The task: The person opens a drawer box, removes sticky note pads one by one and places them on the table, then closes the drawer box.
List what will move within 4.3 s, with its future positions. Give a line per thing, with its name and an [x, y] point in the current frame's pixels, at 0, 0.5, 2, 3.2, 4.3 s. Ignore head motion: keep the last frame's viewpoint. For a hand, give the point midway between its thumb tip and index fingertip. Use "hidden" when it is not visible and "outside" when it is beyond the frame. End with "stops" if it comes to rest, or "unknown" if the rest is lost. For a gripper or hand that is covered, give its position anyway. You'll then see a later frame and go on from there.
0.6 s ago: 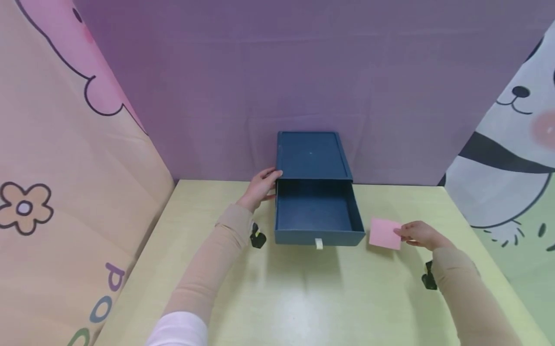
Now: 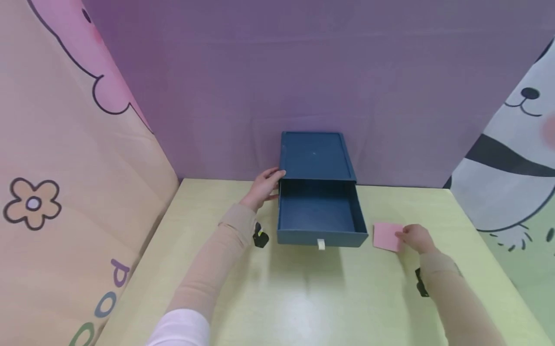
right hand: [402, 235] [399, 237] [399, 237] [400, 212] [363, 197]

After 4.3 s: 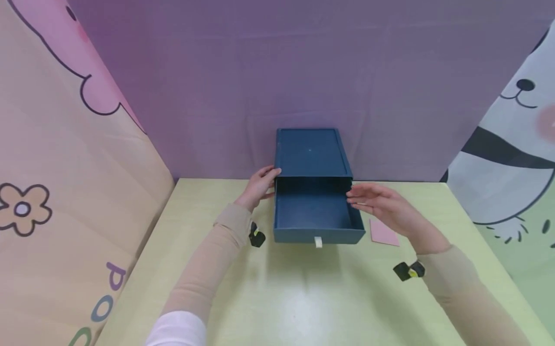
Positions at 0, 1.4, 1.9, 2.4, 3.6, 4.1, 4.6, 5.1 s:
right hand: [359, 194] [320, 263] [317, 255] [317, 252] [317, 248] [316, 244] [314, 242] [316, 237]

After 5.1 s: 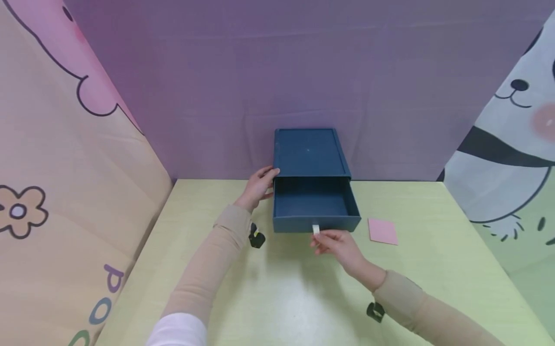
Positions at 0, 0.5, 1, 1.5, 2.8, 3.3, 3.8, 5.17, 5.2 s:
dark blue drawer with white pull tab: [315, 206] [314, 204] [314, 203] [313, 202] [314, 196] [314, 195] [313, 193] stops
right hand: [314, 237] [313, 234] [312, 232] [311, 228] [312, 216] [311, 212] [311, 209] [310, 203] [310, 203]

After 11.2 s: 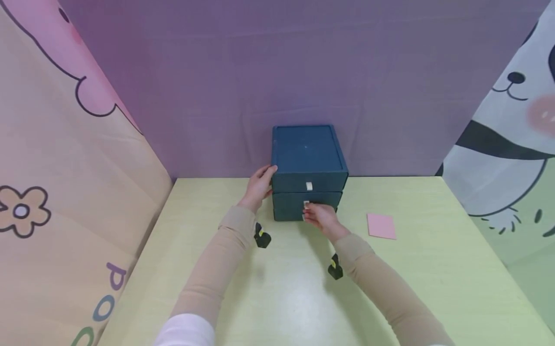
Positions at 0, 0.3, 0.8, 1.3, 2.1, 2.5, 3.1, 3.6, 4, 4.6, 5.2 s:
right hand: [306, 205] [306, 206] [307, 207] [308, 209] [308, 213] [309, 214] [309, 218] [309, 222] [310, 224] [310, 225] [310, 230]

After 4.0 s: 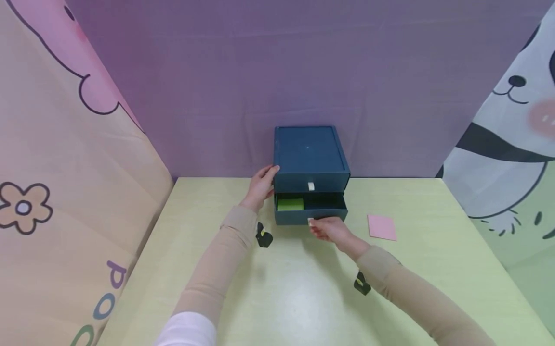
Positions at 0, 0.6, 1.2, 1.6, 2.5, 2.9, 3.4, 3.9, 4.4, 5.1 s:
dark blue drawer with white pull tab: [310, 209] [311, 210] [311, 212] [311, 212] [311, 215] [312, 216] [312, 216] [312, 218] stops
right hand: [311, 224] [311, 226] [311, 230] [311, 233] [312, 238] [312, 239] [313, 240] [313, 242] [313, 245] [313, 249]

